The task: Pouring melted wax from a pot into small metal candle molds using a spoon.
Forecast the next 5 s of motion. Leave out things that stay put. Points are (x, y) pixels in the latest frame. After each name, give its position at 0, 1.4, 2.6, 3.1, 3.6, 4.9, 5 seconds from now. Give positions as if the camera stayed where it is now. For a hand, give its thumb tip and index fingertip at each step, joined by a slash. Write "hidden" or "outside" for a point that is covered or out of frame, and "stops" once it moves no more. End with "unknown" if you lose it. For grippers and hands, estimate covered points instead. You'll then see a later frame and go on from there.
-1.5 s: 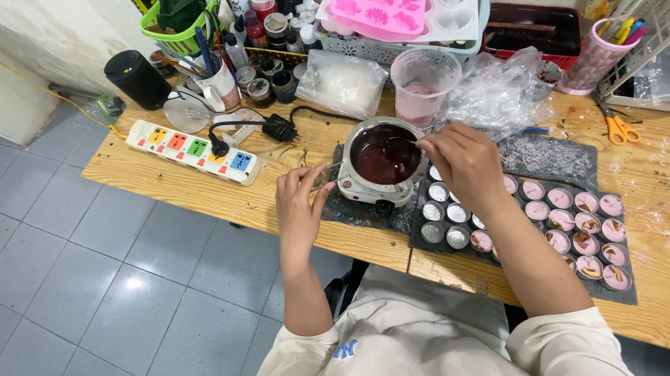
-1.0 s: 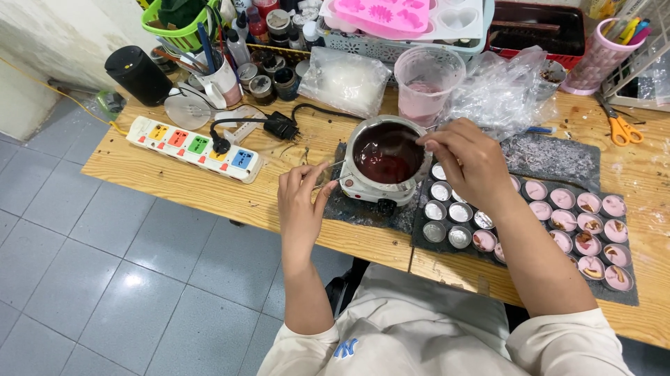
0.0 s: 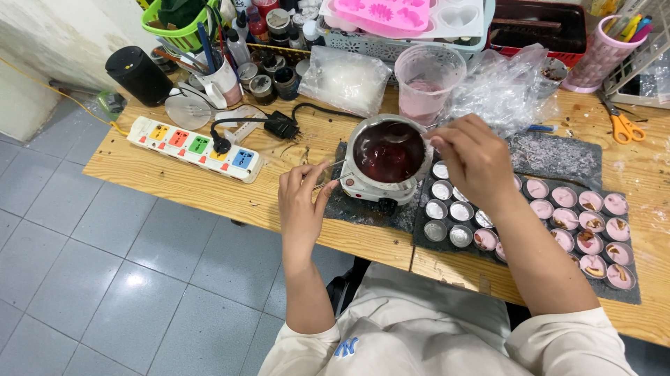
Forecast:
metal spoon: (417, 137) (399, 157) (419, 145) (394, 180) (414, 157) (407, 160) (409, 160)
right hand: (434, 137)/(432, 136) (412, 171)/(410, 163) (429, 149)/(429, 148) (404, 220)/(399, 204) (425, 167)/(421, 157) (449, 148)/(444, 150) (446, 152)/(441, 153)

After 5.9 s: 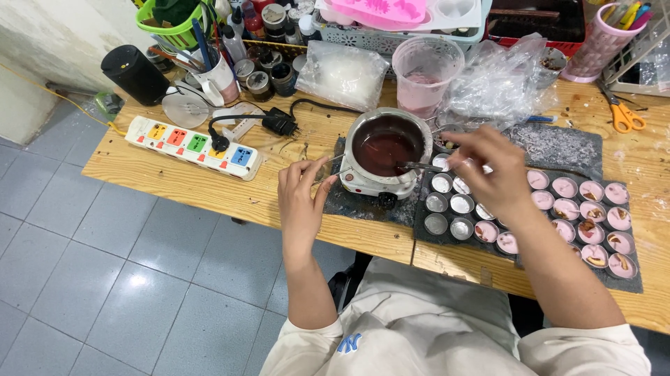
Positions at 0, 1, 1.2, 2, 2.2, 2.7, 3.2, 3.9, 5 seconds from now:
metal tweezers: hidden (425, 126) (391, 130) (405, 128) (435, 121) (589, 123) (602, 147) (565, 193) (485, 114)
small metal tealight tin: (486, 232) (486, 232) (486, 232) (486, 232) (486, 232) (486, 232) (486, 232) (486, 232) (423, 134)
right hand: (446, 158)/(444, 141) (441, 134)/(445, 125) (406, 132)/(411, 122) (417, 126)/(421, 118) (446, 121)/(449, 113) (590, 123)/(598, 123) (591, 149)/(601, 146) (541, 188)/(553, 191) (474, 110)/(481, 102)

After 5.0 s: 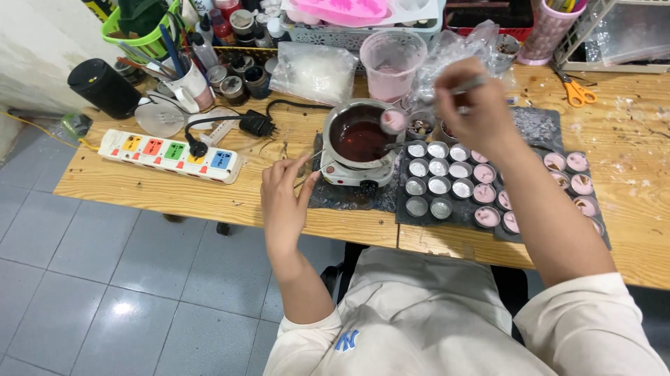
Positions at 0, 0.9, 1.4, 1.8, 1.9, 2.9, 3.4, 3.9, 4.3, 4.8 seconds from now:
metal spoon: (394, 146) (394, 146) (394, 146) (394, 140) (386, 131) (372, 123) (381, 118) (379, 135) (378, 135) (386, 121)
metal tweezers: (445, 94) (463, 150) (439, 163) (437, 186) stops
small metal tealight tin: (394, 121) (364, 131) (364, 131) (364, 131) (361, 130) hidden hidden (369, 145) (360, 145) (371, 133)
right hand: (437, 94)/(442, 86) (461, 158)/(471, 156) (424, 167)/(436, 146) (415, 126)/(406, 130) (427, 115)/(414, 118) (395, 140)/(384, 130) (402, 129)/(393, 123) (389, 131)/(391, 124) (387, 120)/(391, 119) (394, 106)/(397, 103)

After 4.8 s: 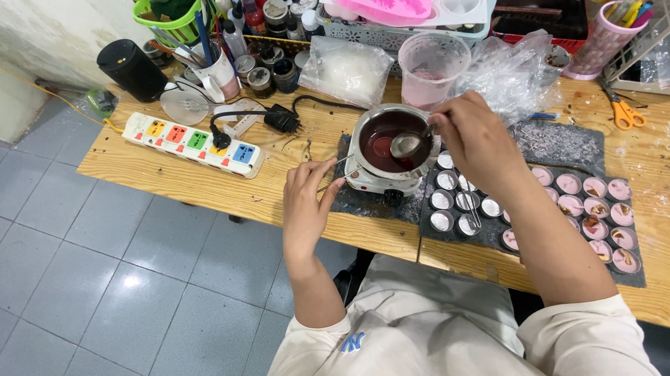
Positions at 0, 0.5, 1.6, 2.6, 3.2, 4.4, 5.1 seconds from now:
metal spoon: (424, 136) (405, 144) (415, 136) (414, 127) (424, 136) (418, 139) (411, 146)
small metal tealight tin: (405, 145) hidden hidden (399, 129) (391, 145) hidden hidden
right hand: (433, 119)/(437, 117) (423, 150)/(414, 142) (430, 142)/(429, 139) (432, 141)/(429, 136) (450, 119)/(442, 123) (436, 148)/(432, 143) (436, 149)/(432, 145)

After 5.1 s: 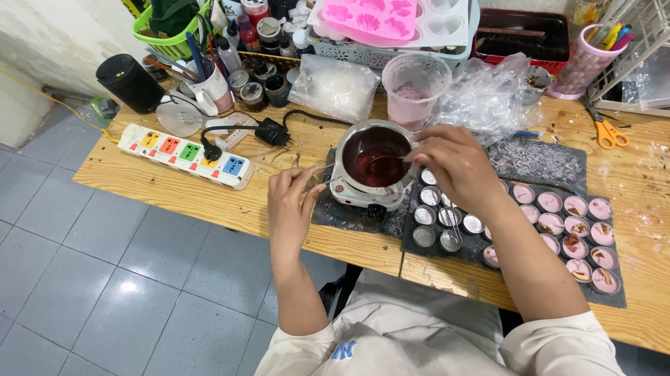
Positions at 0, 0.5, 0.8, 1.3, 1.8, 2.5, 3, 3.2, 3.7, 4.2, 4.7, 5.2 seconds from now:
metal spoon: (394, 158) (403, 151) (391, 159) (395, 158) (399, 147) (400, 144) (405, 149) (414, 146) stops
metal tweezers: (453, 223) (453, 223) (453, 223) (453, 223) (453, 223) (453, 223) (453, 223) (453, 223) (453, 219) (461, 138) (381, 157) (397, 136)
right hand: (414, 161)/(410, 158) (417, 157)/(415, 154) (414, 161)/(410, 160) (415, 160)/(413, 157) (415, 154)/(412, 152) (420, 145)/(417, 147) (440, 125)/(426, 135) (434, 128)/(423, 131) (447, 205)/(467, 205) (479, 153)/(483, 144) (403, 161)/(392, 153) (424, 143)/(416, 138)

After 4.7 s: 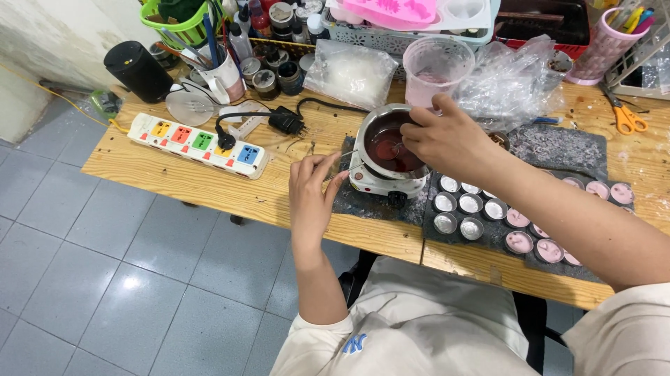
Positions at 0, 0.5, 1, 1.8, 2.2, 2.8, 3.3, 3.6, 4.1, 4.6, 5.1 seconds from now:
metal tweezers: (408, 143) (427, 121) (417, 135) (453, 166) (467, 170) (466, 165) (470, 164) (468, 165) (475, 153) (556, 205) (537, 222)
small metal tealight tin: (388, 146) (395, 149) (386, 157) (420, 159) (429, 157) (424, 154) (428, 152) (425, 155) (431, 151) (511, 207) (502, 231)
right hand: (427, 148)/(415, 140) (450, 129)/(441, 124) (431, 138)/(431, 129) (470, 178)/(468, 173) (474, 177)/(479, 174) (475, 172)/(477, 167) (479, 172)/(480, 167) (479, 174)/(481, 169) (485, 168)/(488, 162) (566, 215)/(563, 204) (550, 227)/(542, 221)

